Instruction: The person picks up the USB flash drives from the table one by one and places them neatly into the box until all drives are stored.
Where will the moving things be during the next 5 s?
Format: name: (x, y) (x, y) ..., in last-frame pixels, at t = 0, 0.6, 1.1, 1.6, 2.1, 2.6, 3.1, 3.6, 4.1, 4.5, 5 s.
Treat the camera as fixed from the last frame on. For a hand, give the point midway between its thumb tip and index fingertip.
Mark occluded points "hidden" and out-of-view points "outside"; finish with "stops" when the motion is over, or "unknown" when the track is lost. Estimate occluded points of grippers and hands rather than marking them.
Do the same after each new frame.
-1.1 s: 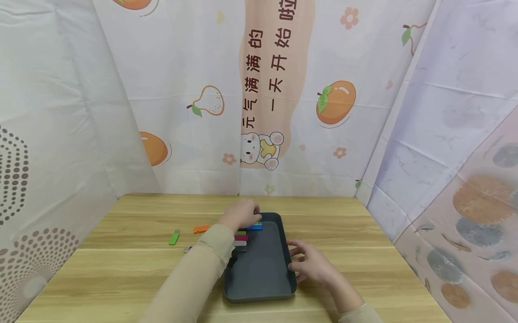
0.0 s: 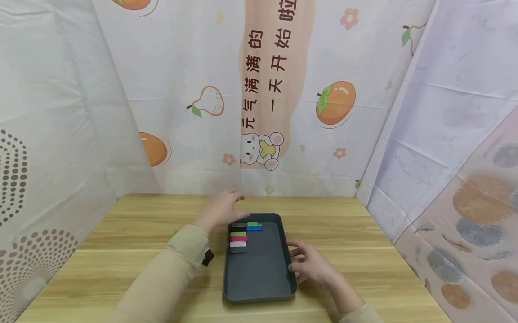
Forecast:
left hand: (245, 208) (228, 204) (212, 203) (198, 207) (186, 218) (177, 229) (172, 238) (165, 246) stops

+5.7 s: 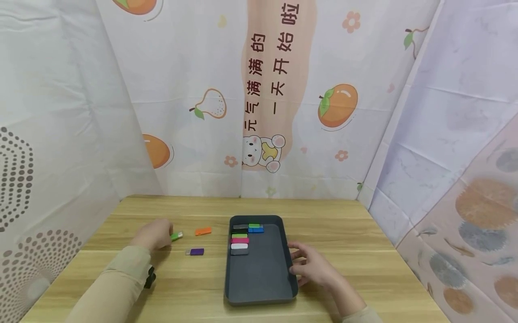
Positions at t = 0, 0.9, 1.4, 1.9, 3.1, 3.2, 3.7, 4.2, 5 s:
green USB flash drive: (176, 236) (186, 223) (191, 216) (196, 211) (217, 203) (218, 203) (231, 203) (239, 203) (253, 208)
left hand: (163, 243) (178, 230) (183, 223) (187, 217) (210, 208) (211, 208) (223, 209) (234, 209) (246, 214)

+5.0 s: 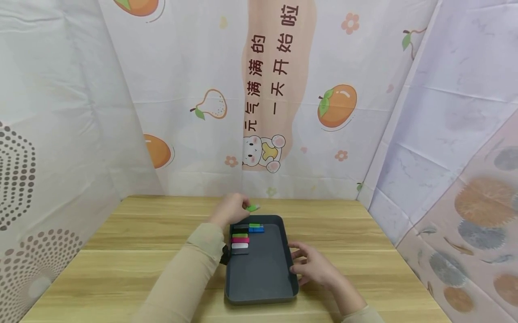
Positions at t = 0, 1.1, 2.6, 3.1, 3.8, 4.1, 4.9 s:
green USB flash drive: (253, 207) (258, 221) (257, 234) stops
left hand: (246, 213) (251, 224) (251, 235) (251, 235) (252, 233) (257, 228) (251, 219)

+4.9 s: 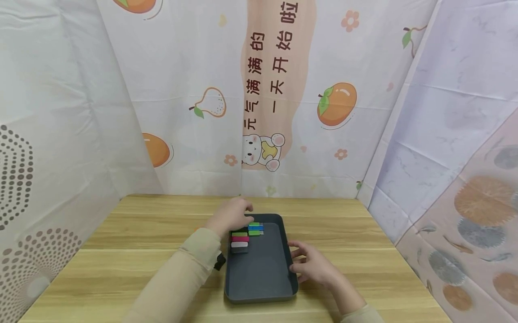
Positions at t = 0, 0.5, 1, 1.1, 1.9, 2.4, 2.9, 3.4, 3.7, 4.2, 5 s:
orange USB flash drive: (204, 230) (204, 230) (204, 230) (204, 230) (204, 230) (204, 230) (204, 230) (204, 230) (205, 228) (221, 215) (257, 217)
left hand: (251, 218) (245, 215) (234, 214) (232, 214) (212, 216) (202, 223) (196, 237) (195, 238) (198, 235) (215, 222) (252, 224)

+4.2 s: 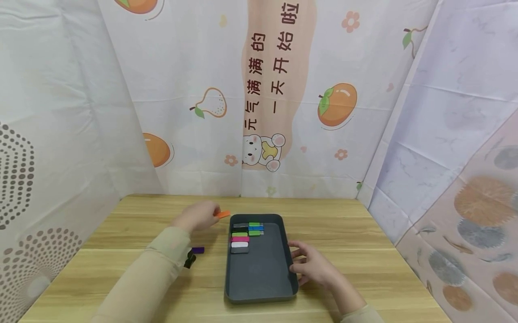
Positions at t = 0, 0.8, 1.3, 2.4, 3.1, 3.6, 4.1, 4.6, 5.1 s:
orange USB flash drive: (222, 215) (258, 217) (263, 225) (260, 237) stops
left hand: (215, 222) (253, 224) (258, 233) (252, 236) (251, 233) (248, 217) (228, 216) (209, 224) (197, 239)

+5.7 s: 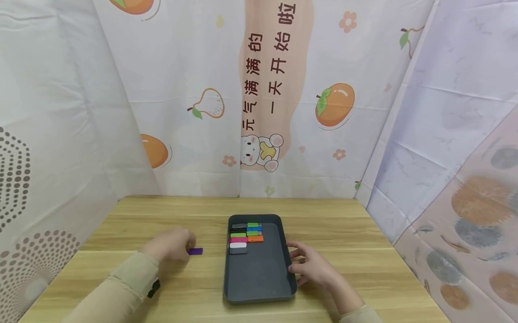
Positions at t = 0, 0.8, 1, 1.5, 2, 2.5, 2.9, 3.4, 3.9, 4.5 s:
purple USB flash drive: (195, 251) (194, 238) (199, 231) (218, 219) (240, 218) (256, 224) (259, 233) (260, 242) (259, 245) hidden
left hand: (184, 258) (184, 247) (188, 238) (209, 225) (232, 223) (247, 229) (250, 239) (250, 243) (249, 243) unknown

